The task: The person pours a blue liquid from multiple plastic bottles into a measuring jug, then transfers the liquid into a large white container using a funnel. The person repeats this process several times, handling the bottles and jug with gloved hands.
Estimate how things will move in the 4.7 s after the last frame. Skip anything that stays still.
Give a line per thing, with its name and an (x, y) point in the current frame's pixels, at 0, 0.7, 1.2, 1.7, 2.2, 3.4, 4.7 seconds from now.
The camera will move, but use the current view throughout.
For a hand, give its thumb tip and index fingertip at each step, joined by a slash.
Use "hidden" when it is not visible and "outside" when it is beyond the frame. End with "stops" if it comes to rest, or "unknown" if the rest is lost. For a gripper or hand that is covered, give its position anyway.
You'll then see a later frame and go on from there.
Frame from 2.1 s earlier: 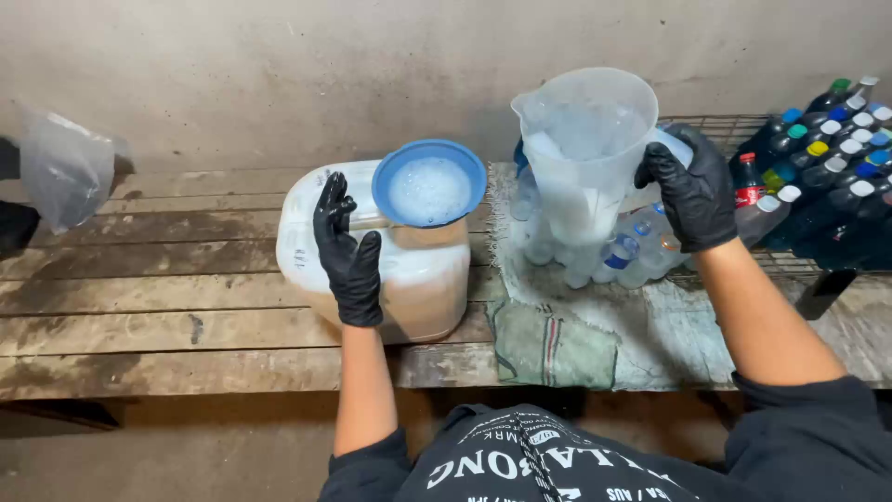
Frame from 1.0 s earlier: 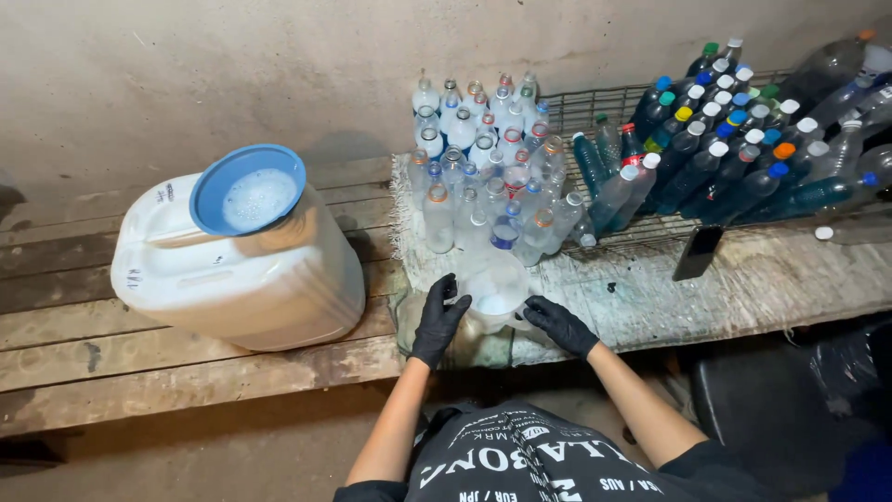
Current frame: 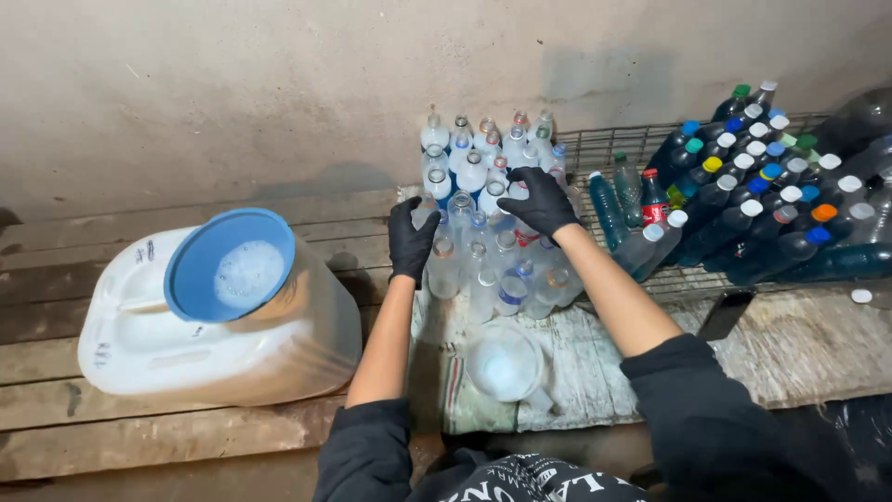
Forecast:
clear plastic bottle: (438, 192) (448, 196) (447, 186) (424, 120) (411, 291) (389, 361) (391, 353)
large clear plastic bottle: (471, 177) (481, 178) (479, 177) (514, 114) (598, 307) (656, 361) (671, 335)
left hand: (438, 210)/(418, 196) (456, 194)/(443, 174) (455, 179)/(442, 162) (423, 93)/(396, 65) (416, 248)/(390, 219) (468, 373)/(466, 348) (483, 356)/(460, 349)
right hand: (496, 205)/(508, 178) (474, 188)/(488, 153) (467, 185)/(484, 151) (504, 108)/(537, 55) (571, 308)/(590, 241) (580, 386)/(546, 353) (586, 384)/(550, 340)

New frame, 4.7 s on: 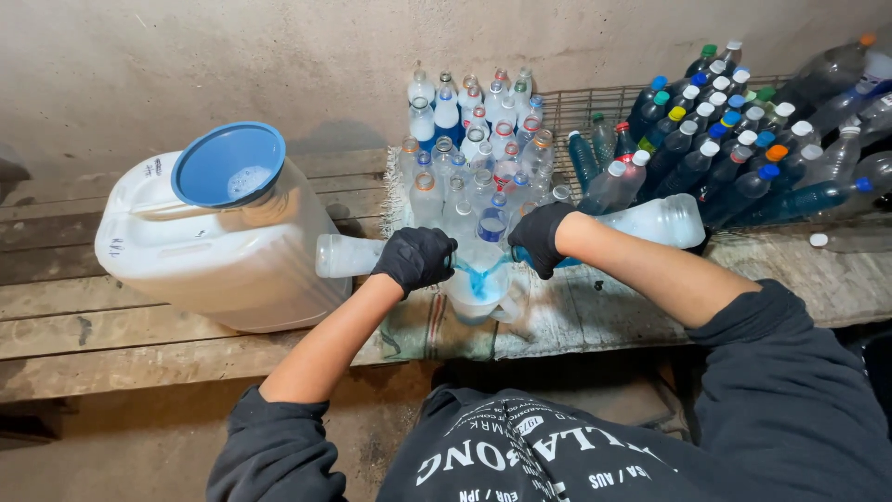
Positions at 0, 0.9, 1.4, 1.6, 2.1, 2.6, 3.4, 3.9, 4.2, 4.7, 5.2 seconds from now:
clear plastic bottle: (376, 258) (382, 263) (383, 261) (383, 260) (392, 268) (390, 268) (393, 272) (403, 226) (410, 132) (419, 91) (429, 135)
large clear plastic bottle: (620, 230) (627, 228) (627, 217) (626, 215) (630, 213) (636, 208) (629, 226) (551, 224) (514, 117) (473, 82) (459, 123)
left hand: (458, 259)/(438, 254) (457, 271)/(447, 261) (456, 272)/(447, 261) (458, 271)/(448, 261) (464, 278)/(456, 268) (463, 279)/(457, 266) (467, 281)/(464, 262) (470, 216)/(465, 187) (436, 121)/(427, 82) (425, 90)/(417, 63) (442, 131)/(435, 112)
right hand: (547, 278)/(519, 248) (548, 276)/(523, 245) (551, 269)/(529, 240) (551, 267)/(532, 240) (552, 268)/(535, 244) (553, 260)/(533, 239) (552, 267)/(527, 237) (517, 213)/(516, 165) (500, 95)/(516, 44) (459, 66)/(482, 30) (445, 127)/(454, 94)

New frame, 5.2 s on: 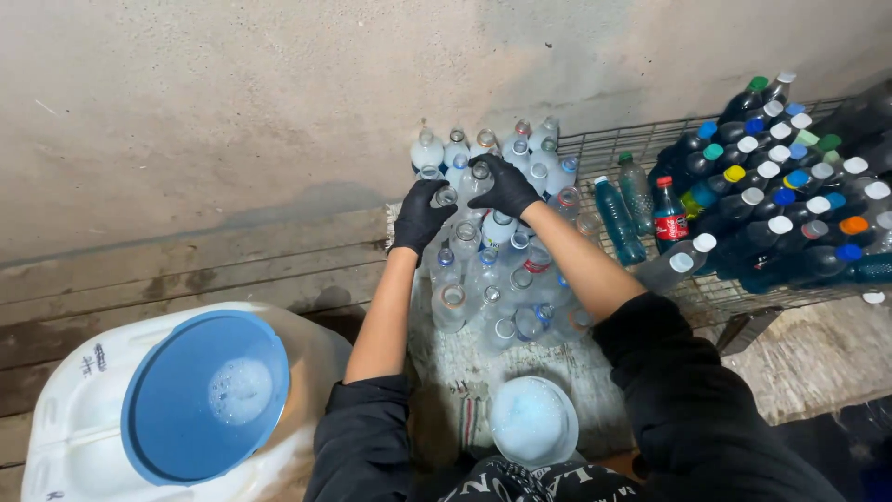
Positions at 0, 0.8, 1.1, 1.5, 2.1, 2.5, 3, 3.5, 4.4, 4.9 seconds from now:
large clear plastic bottle: (475, 191) hidden hidden hidden hidden (493, 246) stops
plastic bottle with red label: hidden (495, 177) (497, 174) (521, 149) (478, 334) (446, 441) (402, 396) (396, 397) (392, 380) (385, 380)
clear plastic bottle: hidden (546, 181) (548, 178) (568, 151) (660, 331) (652, 435) (668, 395) (678, 392) (706, 375) (718, 379)
left hand: (456, 203)/(447, 179) (512, 188)/(517, 176) (511, 187)/(512, 175) (539, 120)/(527, 96) (506, 282)/(508, 268) (515, 418)/(500, 404) (495, 420)/(486, 389) (490, 420)/(479, 400) (484, 404)/(478, 391) (484, 398)/(479, 390)
right hand: (462, 204)/(470, 161) (535, 183)/(542, 163) (539, 180)/(546, 165) (580, 121)/(602, 100) (676, 253)/(657, 231) (573, 411)/(553, 383) (555, 439)/(554, 393) (574, 437)/(565, 394) (584, 423)/(569, 378) (589, 417)/(575, 380)

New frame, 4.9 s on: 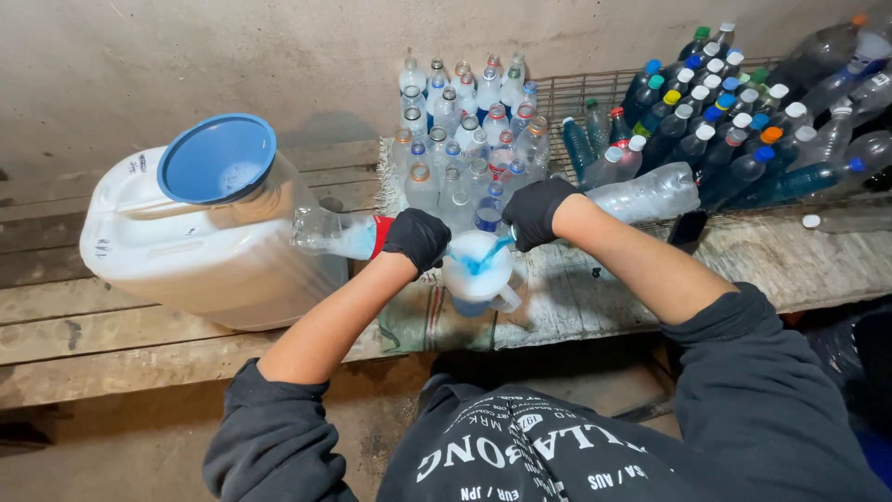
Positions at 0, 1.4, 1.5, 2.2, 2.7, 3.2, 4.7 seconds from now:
translucent measuring jug: (477, 275) (477, 275) (477, 275) (477, 275) (477, 275) (477, 275) (459, 265)
plastic bottle with red label: (362, 236) (371, 220) (383, 200) (452, 27) (471, 71) (461, 93) (461, 93)
clear plastic bottle: (619, 204) (561, 204) (551, 180) (512, 53) (508, 80) (492, 84) (492, 84)
left hand: (443, 253)/(439, 246) (458, 225)/(454, 205) (463, 181)/(458, 159) (459, 27)/(456, 8) (484, 69)/(476, 50) (471, 85)/(468, 67) (418, 242)/(421, 219)
right hand: (520, 247)/(514, 227) (499, 193)/(500, 164) (510, 148)/(513, 127) (523, 33)/(533, 13) (507, 67)/(521, 48) (503, 105)/(514, 80) (482, 273)/(489, 275)

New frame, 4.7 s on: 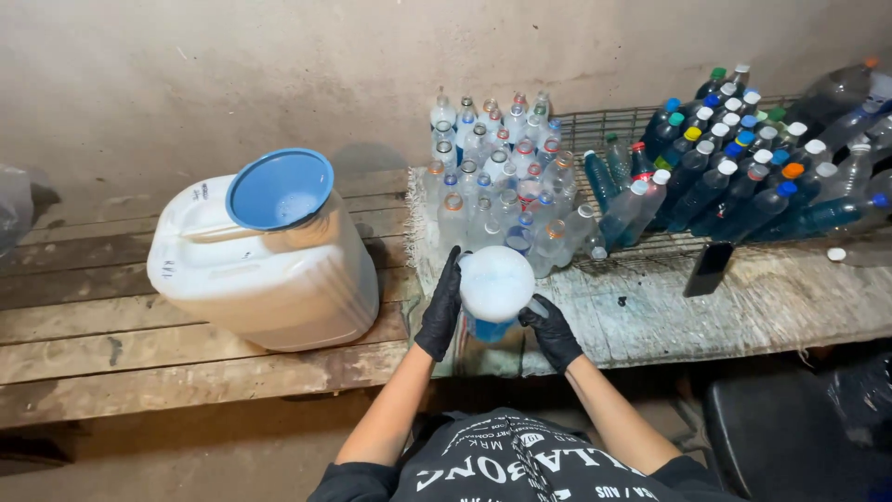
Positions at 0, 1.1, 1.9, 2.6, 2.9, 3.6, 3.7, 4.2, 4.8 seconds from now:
translucent measuring jug: (495, 293) (385, 196) (384, 178) (381, 171) (379, 168) (375, 160) (373, 158) (375, 151) (373, 149)
left hand: (456, 269)/(456, 247) (294, 224)/(238, 167) (308, 234)/(243, 171) (306, 234)/(240, 171) (307, 234)/(241, 171) (308, 233)/(238, 170) (306, 233)/(238, 171) (310, 233)/(241, 171) (308, 244)/(234, 170)
right hand: (515, 301)/(521, 303) (414, 157)/(431, 159) (414, 137)/(425, 136) (401, 134)/(416, 132) (391, 133)/(407, 132) (371, 130)/(390, 130) (366, 128)/(388, 131) (360, 128)/(392, 127) (359, 125)/(389, 127)

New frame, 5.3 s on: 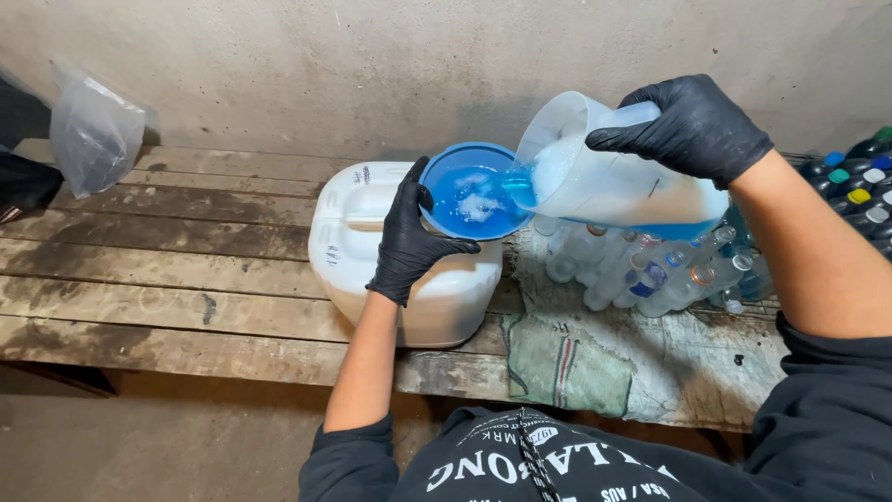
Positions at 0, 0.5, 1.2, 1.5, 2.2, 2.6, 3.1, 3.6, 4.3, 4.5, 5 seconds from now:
translucent measuring jug: (616, 169) (627, 165) (626, 151) (626, 150) (634, 146) (636, 138) (638, 112) (615, 80) (566, 116) (568, 131) (603, 164)
left hand: (479, 252)/(421, 160) (479, 248)/(420, 158) (479, 251)/(421, 160) (479, 253)/(422, 162) (480, 251)/(422, 162) (480, 251)/(422, 162) (479, 250)/(422, 162) (482, 250)/(422, 162) (480, 246)/(422, 164) (476, 241)/(419, 164) (466, 222)/(429, 188)
right hand: (595, 139)/(625, 143) (597, 139)/(619, 129) (585, 145)/(610, 121) (581, 146)/(605, 119) (580, 151)/(605, 109) (574, 157)/(600, 109) (564, 160)/(602, 136) (549, 165)/(608, 144) (562, 144)/(593, 118) (573, 139)/(593, 129) (604, 159)/(628, 147)

